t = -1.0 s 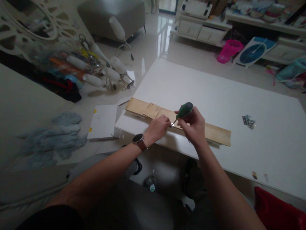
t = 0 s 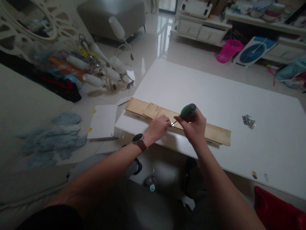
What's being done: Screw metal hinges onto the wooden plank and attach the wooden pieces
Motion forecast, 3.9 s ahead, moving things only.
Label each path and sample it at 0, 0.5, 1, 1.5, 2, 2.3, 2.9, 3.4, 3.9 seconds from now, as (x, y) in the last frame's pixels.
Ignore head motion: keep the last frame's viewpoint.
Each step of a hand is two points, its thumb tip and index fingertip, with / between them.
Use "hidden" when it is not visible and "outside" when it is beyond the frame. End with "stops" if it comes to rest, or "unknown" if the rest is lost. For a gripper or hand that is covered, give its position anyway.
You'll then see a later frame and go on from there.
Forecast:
green-handled screwdriver: (185, 114) (182, 112) (191, 112) (214, 124) (207, 138) (205, 139) (204, 131) (200, 130) (199, 128)
small metal screw: hidden hidden hidden hidden (191, 142) (191, 142) (181, 137) (175, 138) (175, 135)
left hand: (167, 124)/(170, 127) (167, 124)/(170, 126) (168, 125)/(169, 127) (169, 126)/(174, 125) (177, 146)/(173, 145) (175, 148)/(171, 146) (176, 139)/(176, 134) (174, 139)/(172, 137) (175, 138)/(171, 138)
right hand: (174, 116)/(184, 117) (177, 117)/(180, 113) (183, 115)/(189, 113) (203, 125)/(212, 120) (201, 139)/(206, 137) (199, 140)/(203, 137) (195, 132)/(201, 128) (190, 130)/(198, 126) (189, 129)/(197, 125)

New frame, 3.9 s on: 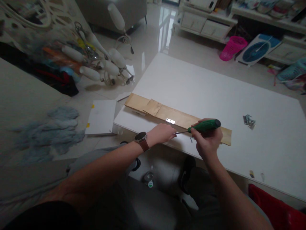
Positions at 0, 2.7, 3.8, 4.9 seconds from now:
green-handled screwdriver: (201, 127) (211, 127) (211, 99) (191, 101)
small metal screw: (175, 134) hidden (177, 114) (166, 121)
left hand: (175, 136)/(171, 136) (199, 132)/(198, 134) (175, 112)/(173, 110) (174, 129)/(168, 124)
right hand: (190, 128)/(199, 123) (216, 140)/(245, 124) (198, 100)/(206, 100) (181, 104)/(185, 100)

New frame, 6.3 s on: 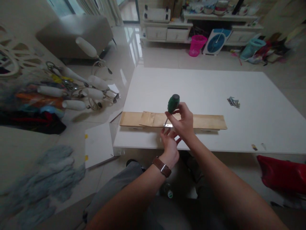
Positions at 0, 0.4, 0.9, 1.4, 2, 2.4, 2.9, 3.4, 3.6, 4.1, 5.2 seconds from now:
right hand: (167, 112)/(170, 107) (166, 114)/(170, 104) (168, 114)/(171, 105) (167, 113)/(172, 102) (167, 116)/(169, 106) (166, 115)/(170, 106) (166, 115)/(170, 105) (167, 114)/(170, 105) (167, 114)/(170, 106) (166, 113)/(171, 106) (167, 116)/(170, 101)

